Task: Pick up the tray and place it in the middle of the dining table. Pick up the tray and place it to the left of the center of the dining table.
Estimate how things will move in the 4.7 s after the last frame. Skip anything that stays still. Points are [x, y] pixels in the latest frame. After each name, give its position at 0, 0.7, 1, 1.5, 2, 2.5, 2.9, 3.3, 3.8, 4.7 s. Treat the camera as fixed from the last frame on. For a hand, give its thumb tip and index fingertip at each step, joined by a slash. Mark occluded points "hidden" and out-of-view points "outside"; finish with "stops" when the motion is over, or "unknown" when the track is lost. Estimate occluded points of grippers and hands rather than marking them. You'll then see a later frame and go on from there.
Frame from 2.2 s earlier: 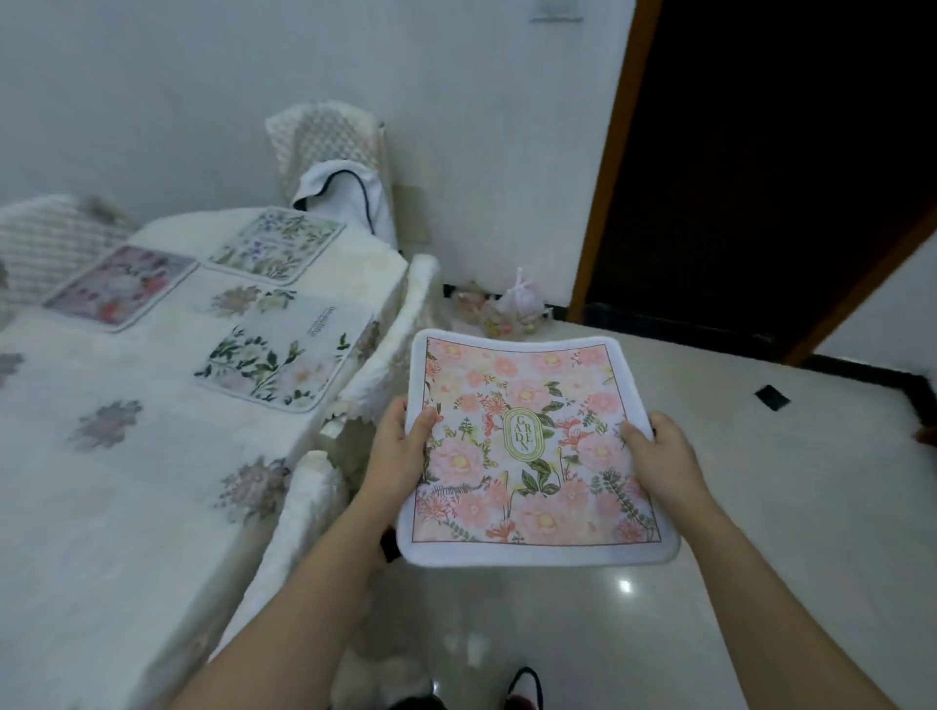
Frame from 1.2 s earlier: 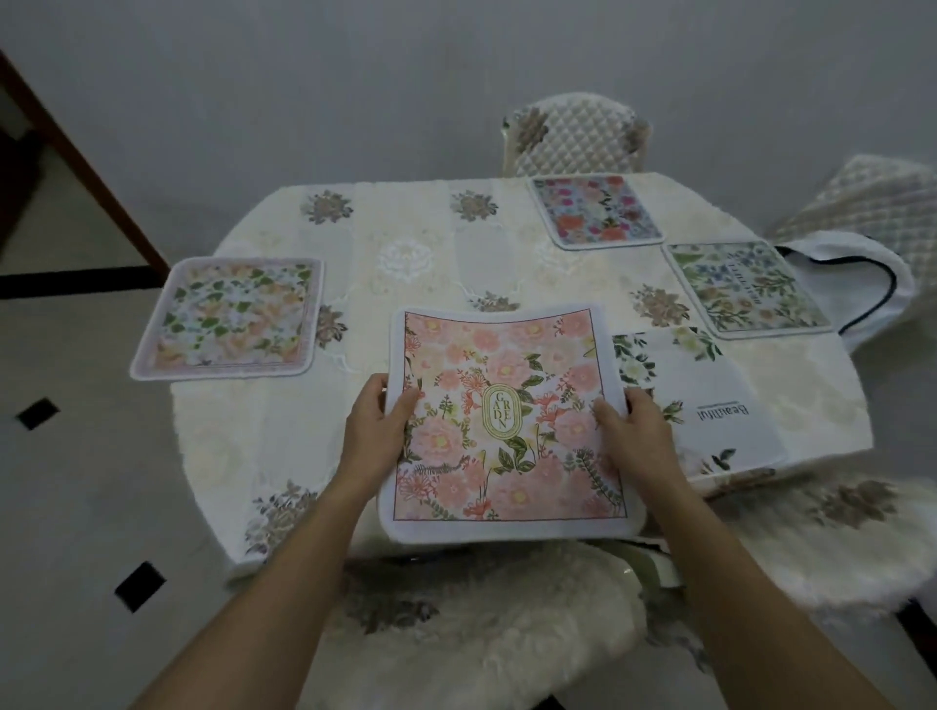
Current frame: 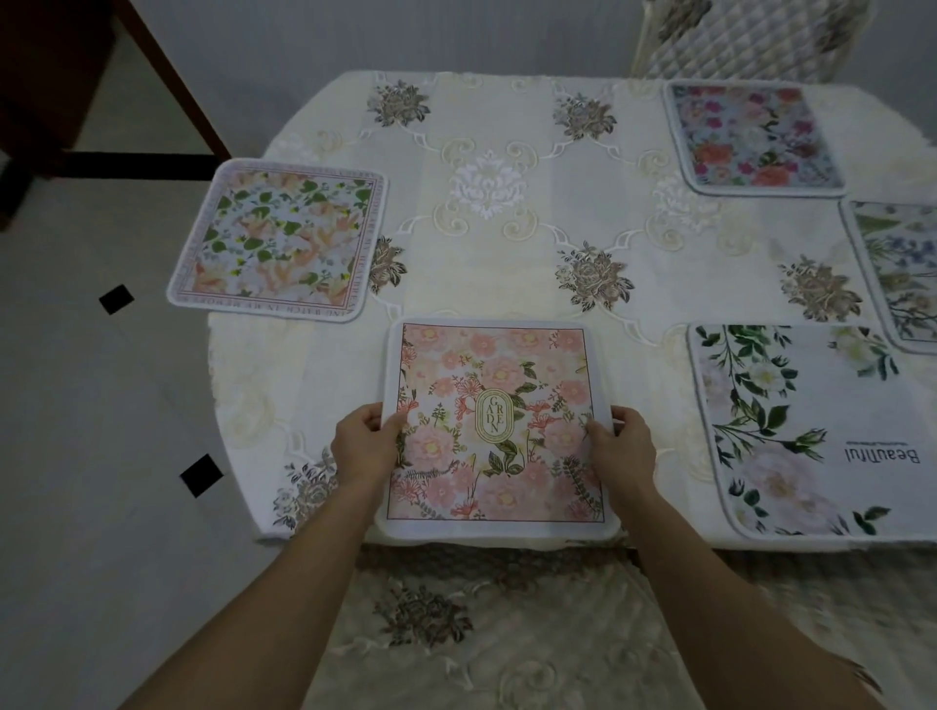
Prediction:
left hand: [402, 410]/[390, 410] [426, 408]/[413, 354] [469, 423]/[461, 376] [457, 410]/[443, 362] [454, 400]/[437, 340] [499, 435]/[475, 365] [372, 501]/[328, 432] outside outside outside
right hand: [590, 417]/[606, 411] [548, 419]/[555, 388] [493, 423]/[516, 375] [529, 409]/[555, 367] [586, 385]/[615, 336] [616, 424]/[629, 362] [483, 445]/[480, 382] [167, 612]/[162, 532] outside outside

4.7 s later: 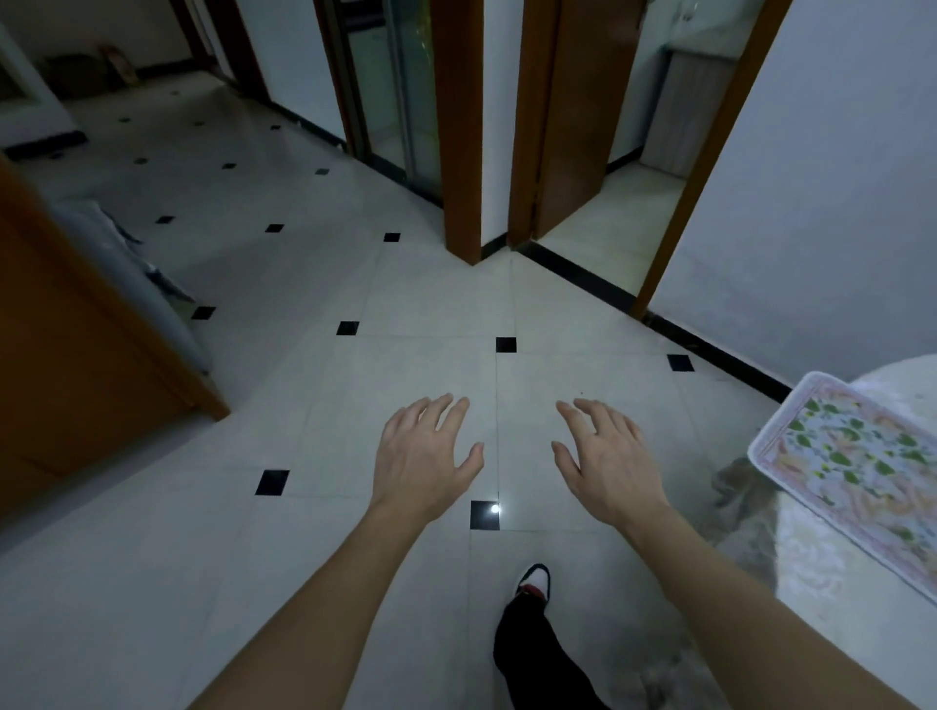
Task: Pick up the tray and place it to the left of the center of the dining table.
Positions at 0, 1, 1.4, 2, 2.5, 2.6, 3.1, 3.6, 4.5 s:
square tray with peach lilies and green leaves: [867, 471] [867, 471] [867, 471] [867, 471] [867, 471] [867, 471] [870, 471] [867, 468] outside
left hand: [474, 447]/[457, 413] [639, 246]/[634, 236] [702, 213]/[707, 211] [884, 320]/[917, 325] outside outside [919, 428]/outside [922, 426]/[934, 426] outside
right hand: [560, 447]/[568, 411] [688, 276]/[702, 271] [758, 252]/[778, 263] [916, 414]/outside [915, 506]/outside [900, 509]/[919, 550] [862, 514]/[870, 550] [886, 513]/[874, 523] outside

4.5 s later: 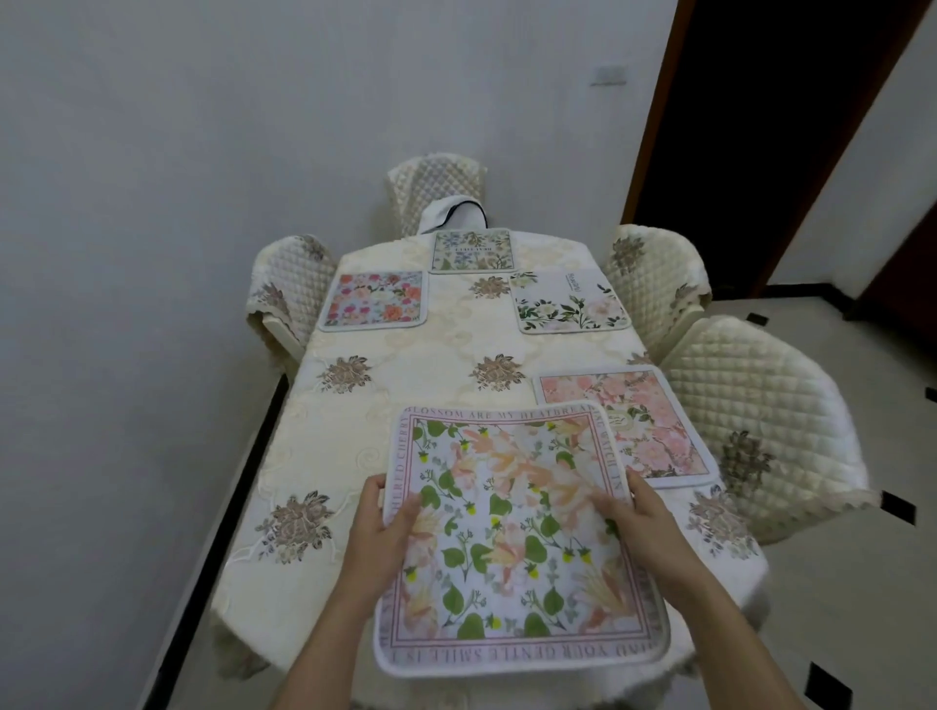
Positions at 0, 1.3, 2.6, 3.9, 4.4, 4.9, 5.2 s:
square tray with peach lilies and green leaves: [511, 527] outside [29, 481] [322, 425] [345, 439] [347, 444] [348, 447]
left hand: [417, 497]/[410, 487] outside outside [325, 371]/[335, 363] [355, 384]/[368, 376] [355, 391]/[372, 380] [358, 394]/[372, 381]
right hand: [595, 493]/[590, 471] [100, 642]/[106, 627] [108, 428]/[115, 428] [330, 462]/[334, 467] [335, 475]/[343, 487] [334, 480]/[337, 501] [332, 481]/[331, 508]

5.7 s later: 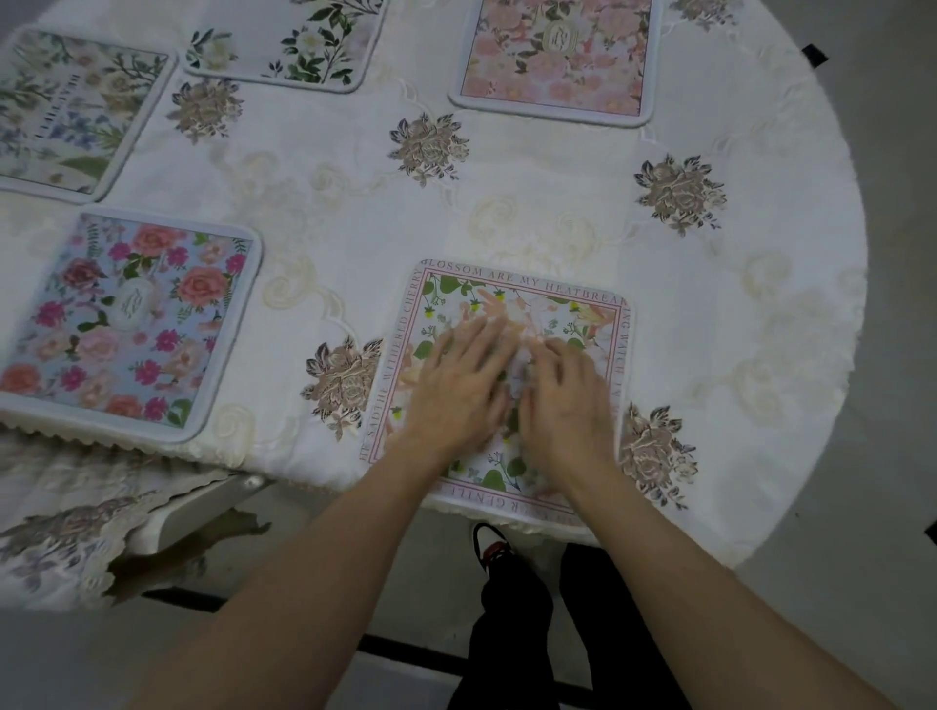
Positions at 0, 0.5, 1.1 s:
left hand: [507, 383]/[510, 335] [462, 384]/[449, 328] [471, 371]/[446, 323]

